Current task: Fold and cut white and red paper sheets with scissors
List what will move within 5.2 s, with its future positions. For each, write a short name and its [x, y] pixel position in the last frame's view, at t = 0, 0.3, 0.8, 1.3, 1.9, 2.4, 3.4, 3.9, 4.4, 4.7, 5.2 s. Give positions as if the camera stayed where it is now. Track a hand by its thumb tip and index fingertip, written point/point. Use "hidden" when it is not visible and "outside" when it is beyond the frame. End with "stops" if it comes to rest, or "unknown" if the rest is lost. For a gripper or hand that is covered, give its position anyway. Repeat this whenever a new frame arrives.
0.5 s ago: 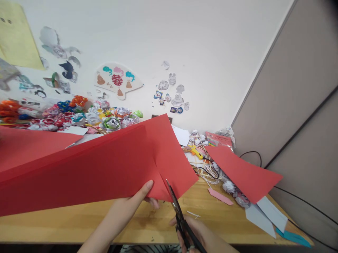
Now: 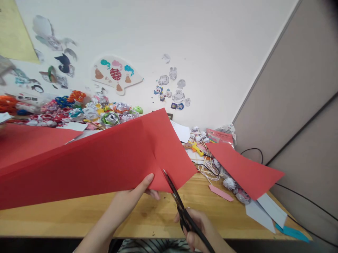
red paper sheet: [108, 162] [107, 162] [107, 160] [119, 161] [123, 161] [136, 167] [142, 171] [146, 177] [148, 179] [149, 181] [157, 186]
left hand: [154, 175]/[156, 197] [154, 176]/[156, 197] [154, 175]/[157, 199] [160, 181]/[163, 207] [158, 180]/[161, 205] [168, 189]/[169, 215] [162, 186]/[168, 204] [170, 195]/[171, 206] [173, 196]/[172, 217] [172, 197]/[170, 215] [177, 203]/[180, 219]
right hand: [189, 241]/[177, 223] [184, 241]/[177, 226] [180, 241]/[175, 230] [182, 238]/[174, 227] [176, 242]/[171, 231] [183, 232]/[167, 220] [172, 234]/[166, 226] [174, 221]/[163, 211] [175, 216]/[166, 213] [174, 220]/[168, 213] [178, 213]/[174, 207]

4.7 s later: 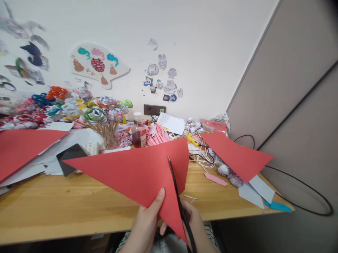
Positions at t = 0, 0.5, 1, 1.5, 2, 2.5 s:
red paper sheet: [142, 176] [151, 180] [153, 182] [157, 182] stops
black-handled scissors: [180, 202] [185, 200] [185, 200] [186, 196] [184, 190] [184, 188]
red paper offcut strip: hidden hidden hidden [193, 174] [184, 170] [188, 173]
left hand: [166, 189]/[165, 206] [172, 194]/[175, 209] [173, 195]/[178, 209] [175, 194]/[178, 208] [177, 192]/[180, 200] [178, 192]/[181, 208]
right hand: [170, 210]/[165, 204] [173, 203]/[170, 198] [174, 202]/[170, 201] [173, 198]/[171, 195] [176, 196]/[172, 194] [175, 188]/[172, 190]

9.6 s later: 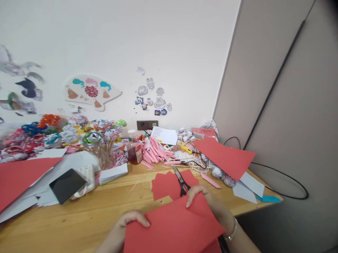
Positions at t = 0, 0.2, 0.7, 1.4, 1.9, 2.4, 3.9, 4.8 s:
red paper sheet: [173, 228] [179, 232] [169, 214] [161, 208] [162, 215] [161, 214] [166, 217] [165, 229]
left hand: [141, 229]/[141, 229] [127, 241]/[156, 207] [165, 208]/[169, 198] [151, 190]/[151, 182] [155, 196]/[160, 192] [161, 195]/[166, 192] [160, 186]/[163, 184] [165, 190]/[169, 190]
right hand: [193, 198]/[191, 205] [185, 206]/[185, 217] [183, 193]/[176, 193] [180, 187]/[173, 186] [180, 200]/[172, 199] [176, 201]/[174, 202] [166, 180]/[168, 186] [168, 181]/[168, 182]

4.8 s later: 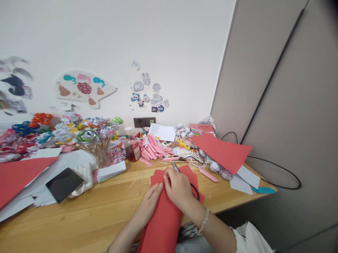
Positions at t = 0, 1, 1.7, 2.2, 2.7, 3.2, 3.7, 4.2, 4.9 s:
red paper sheet: [164, 222] [168, 217] [159, 192] [165, 181] [163, 178] [163, 178] [169, 176] [172, 176] [168, 185]
left hand: [164, 185]/[168, 185] [171, 194]/[173, 194] [153, 180]/[155, 176] [164, 197]/[166, 218] [163, 198]/[161, 206] [162, 197]/[160, 205] [161, 191]/[159, 204] [166, 193]/[166, 210] [162, 202]/[161, 214]
right hand: [167, 176]/[166, 178] [171, 168]/[170, 170] [163, 202]/[161, 191] [171, 189]/[169, 181] [170, 191]/[168, 187] [173, 200]/[167, 197] [174, 193]/[168, 194] [169, 193]/[168, 198] [198, 167]/[194, 171]

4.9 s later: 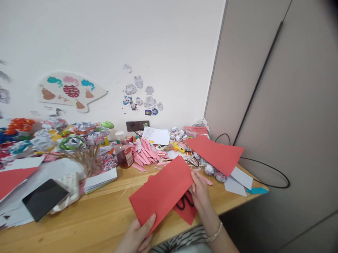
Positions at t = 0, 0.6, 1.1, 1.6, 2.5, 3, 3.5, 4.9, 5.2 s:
red paper sheet: [162, 193] [162, 195] [160, 211] [164, 219] [165, 222] [166, 227] [166, 229] [167, 234] [164, 232]
left hand: [155, 213]/[155, 225] [154, 215]/[151, 238] [132, 204]/[142, 207] [151, 200]/[156, 198] [155, 200]/[155, 214] [157, 200]/[160, 198] [158, 198]/[159, 189] [162, 198]/[165, 194] [158, 198]/[160, 192]
right hand: [192, 172]/[188, 176] [181, 185]/[178, 193] [175, 194]/[175, 199] [178, 191]/[170, 190] [178, 189]/[171, 193] [180, 185]/[174, 184] [182, 183]/[176, 189] [184, 179]/[182, 192] [180, 188]/[173, 190]

